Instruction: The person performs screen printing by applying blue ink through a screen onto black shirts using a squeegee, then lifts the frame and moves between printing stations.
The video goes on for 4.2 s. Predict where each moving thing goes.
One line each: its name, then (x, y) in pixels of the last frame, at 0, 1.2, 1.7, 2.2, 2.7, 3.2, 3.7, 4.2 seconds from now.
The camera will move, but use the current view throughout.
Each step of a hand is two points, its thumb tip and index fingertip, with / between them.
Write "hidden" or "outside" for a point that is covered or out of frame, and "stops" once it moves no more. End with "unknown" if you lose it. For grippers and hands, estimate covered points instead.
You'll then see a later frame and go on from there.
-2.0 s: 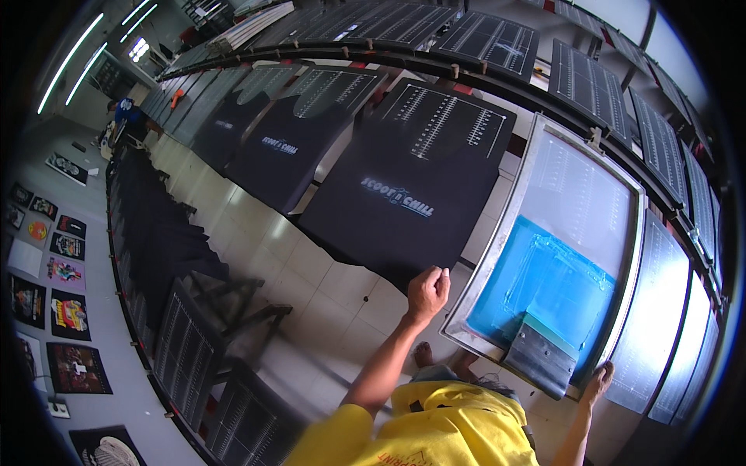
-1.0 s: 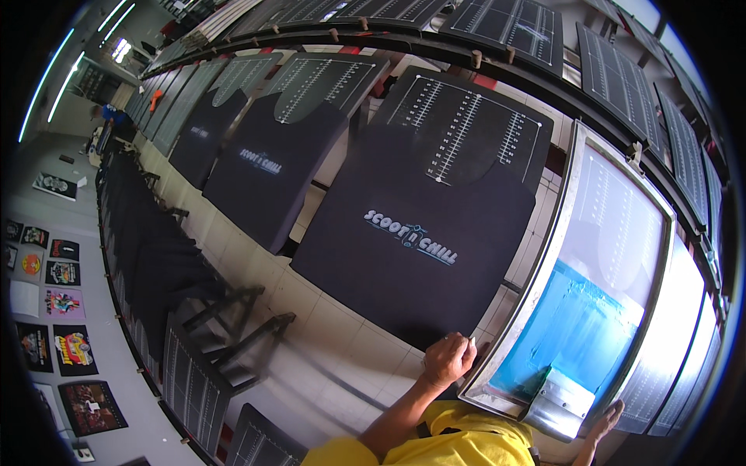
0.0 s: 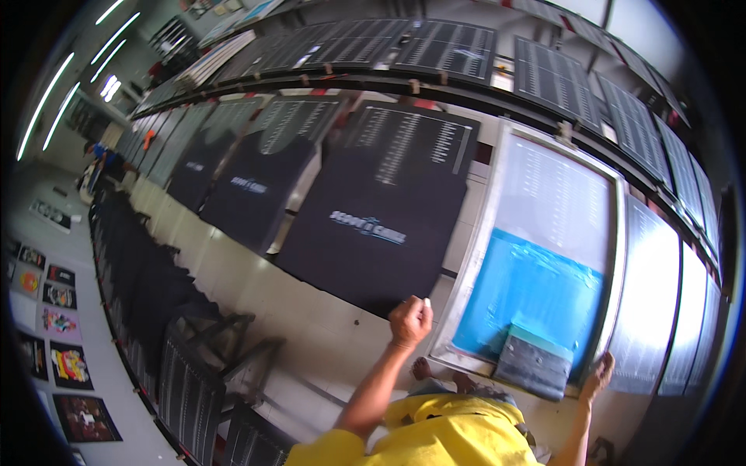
black squeegee with green blade: (534, 361) (547, 341) (549, 327) (540, 328) (541, 288) (541, 348) (557, 285) (522, 344)
left hand: (427, 301)/(420, 313) (508, 337)/(521, 324) (516, 318)/(525, 312) (502, 318)/(516, 309) (508, 274)/(518, 270) (503, 339)/(517, 329) (521, 278)/(531, 272) (484, 333)/(498, 325)
right hand: (603, 363)/(607, 354) (564, 364)/(573, 354) (574, 340)/(575, 335) (565, 345)/(568, 335) (568, 306)/(567, 303) (567, 363)/(568, 353) (584, 296)/(582, 293) (548, 360)/(549, 354)

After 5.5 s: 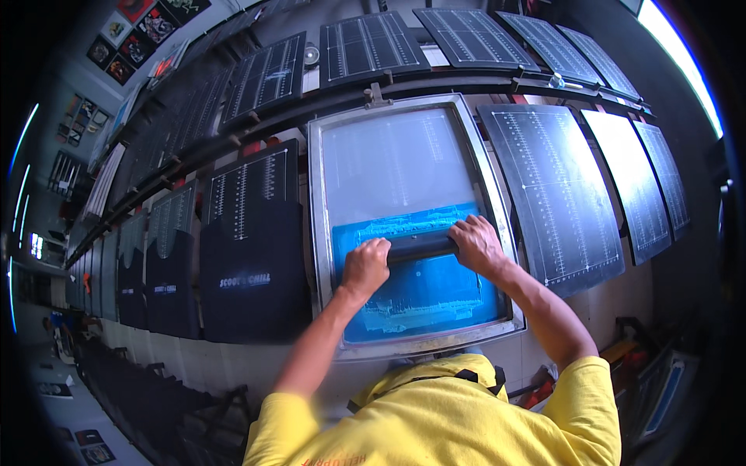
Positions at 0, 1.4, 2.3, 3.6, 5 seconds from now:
black squeegee with green blade: (420, 246) (430, 218) (424, 299) (431, 321) (431, 321)
left hand: (377, 259)/(387, 249) (425, 343)/(427, 360) (425, 348)/(423, 361) (428, 358)/(425, 362) (351, 335)/(341, 319)
right hand: (461, 243)/(456, 239) (466, 227)/(465, 217) (461, 299)/(463, 288) (466, 340)/(472, 312) (494, 313)/(501, 287)

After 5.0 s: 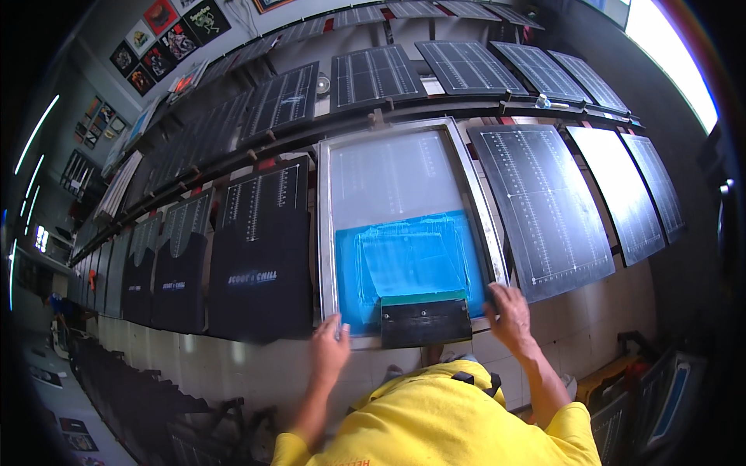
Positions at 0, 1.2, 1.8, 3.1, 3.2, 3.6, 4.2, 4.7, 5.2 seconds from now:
black squeegee with green blade: (425, 319) (422, 252) (409, 308) (414, 244) (413, 242) (422, 307) (421, 321) stops
left hand: (349, 327)/(341, 313) (383, 263)/(392, 249) (368, 321)/(379, 303) (375, 255)/(385, 244) (374, 252)/(384, 240) (382, 319)/(391, 301) (383, 336)/(374, 308) (323, 307)/(322, 315) (318, 304)/(324, 310)
right hand: (486, 311)/(491, 286) (459, 250)/(456, 246) (446, 308)/(442, 300) (451, 244)/(447, 240) (450, 241)/(446, 237) (462, 307)/(455, 296) (468, 317)/(475, 295) (508, 275)/(507, 275) (508, 269)/(504, 279)

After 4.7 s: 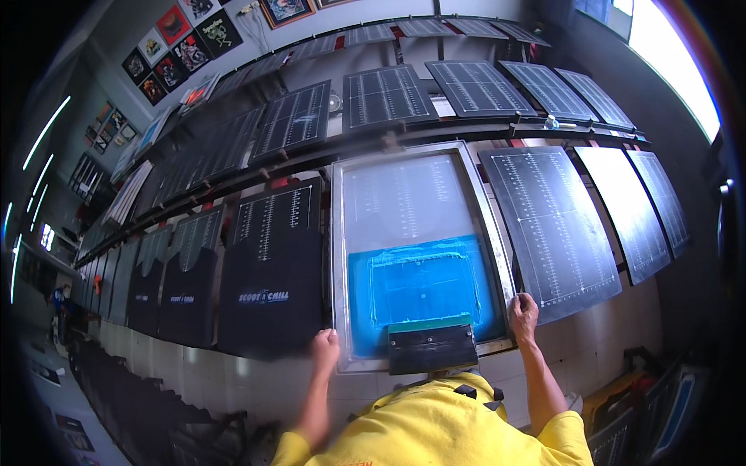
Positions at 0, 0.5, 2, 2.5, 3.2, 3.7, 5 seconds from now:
metal screen printing frame with blue ink: (415, 247) (413, 248) (269, 341) (358, 278) (456, 275) (418, 258) (413, 247)
left hand: (333, 328)/(332, 336) (329, 325)/(333, 331) (230, 434)/(239, 432) (282, 368)/(286, 366) (366, 347)/(364, 351) (334, 335)/(336, 350) (335, 324)/(335, 328)
right hand: (516, 297)/(514, 297) (516, 291)/(511, 301) (366, 349)/(368, 345) (483, 324)/(477, 330) (556, 339)/(549, 348) (525, 302)/(521, 313) (518, 293)/(515, 296)

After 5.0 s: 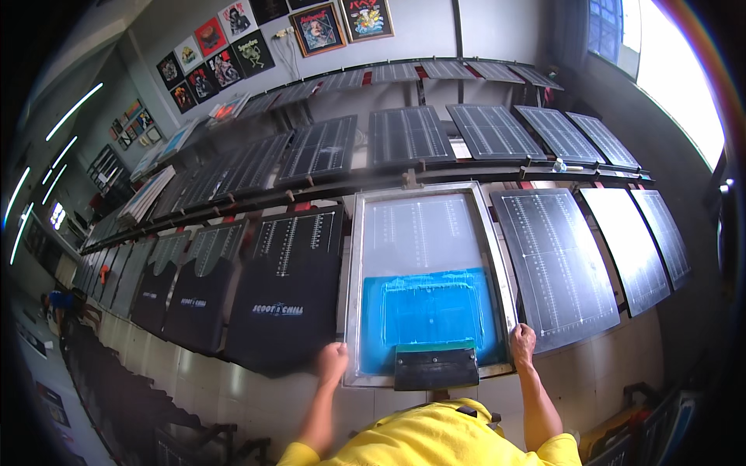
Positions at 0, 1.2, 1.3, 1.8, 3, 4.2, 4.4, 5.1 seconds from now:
black squeegee with green blade: (436, 366) (438, 332) (439, 306) (433, 285) (441, 349) (437, 363) (436, 372) (432, 297)
left hand: (344, 343)/(343, 348) (435, 384)/(436, 400) (434, 384)/(432, 403) (430, 387)/(429, 406) (405, 357)/(410, 346) (398, 368)/(409, 353) (398, 375)/(408, 362) (395, 302)/(405, 295)
right hand: (520, 325)/(517, 328) (464, 342)/(465, 329) (464, 317)/(464, 305) (459, 289)/(458, 284) (472, 352)/(467, 339) (471, 359)/(470, 354) (468, 368)/(467, 363) (466, 298)/(465, 295)

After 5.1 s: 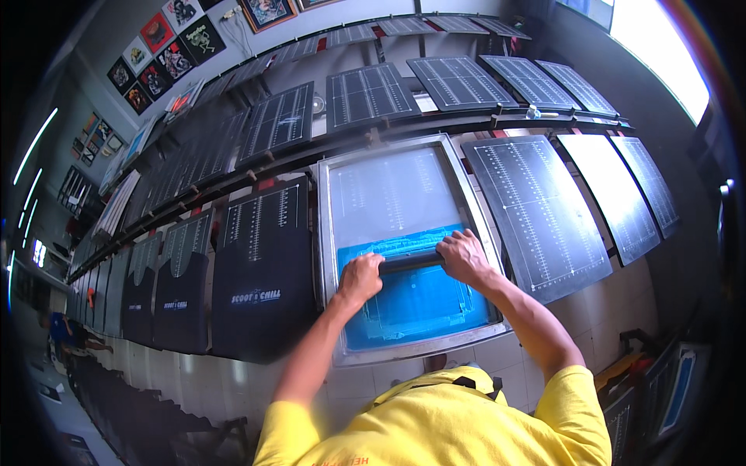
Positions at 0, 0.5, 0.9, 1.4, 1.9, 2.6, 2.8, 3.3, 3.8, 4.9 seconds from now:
metal screen printing frame with blue ink: (402, 241) (402, 241) (402, 241) (399, 243) (395, 246) (434, 233) (492, 230) (632, 310) (619, 446) outside
black squeegee with green blade: (410, 261) (422, 334) (418, 340) (429, 336) stops
left hand: (371, 273)/(381, 263) (386, 360)/(397, 336) (395, 362)/(389, 334) (317, 327)/(314, 325) (310, 325)/(315, 334) (369, 255)/(380, 260) (421, 231)/(428, 240) (579, 236)/(575, 247) (642, 350)/(633, 351) (632, 410)/(628, 404)
right hand: (446, 259)/(445, 256) (450, 352)/(450, 331) (448, 334)/(457, 315) (501, 290)/(500, 284) (496, 287)/(495, 284) (515, 288)/(514, 281) (554, 306)/(552, 299) (607, 413)/(610, 410) outside outside

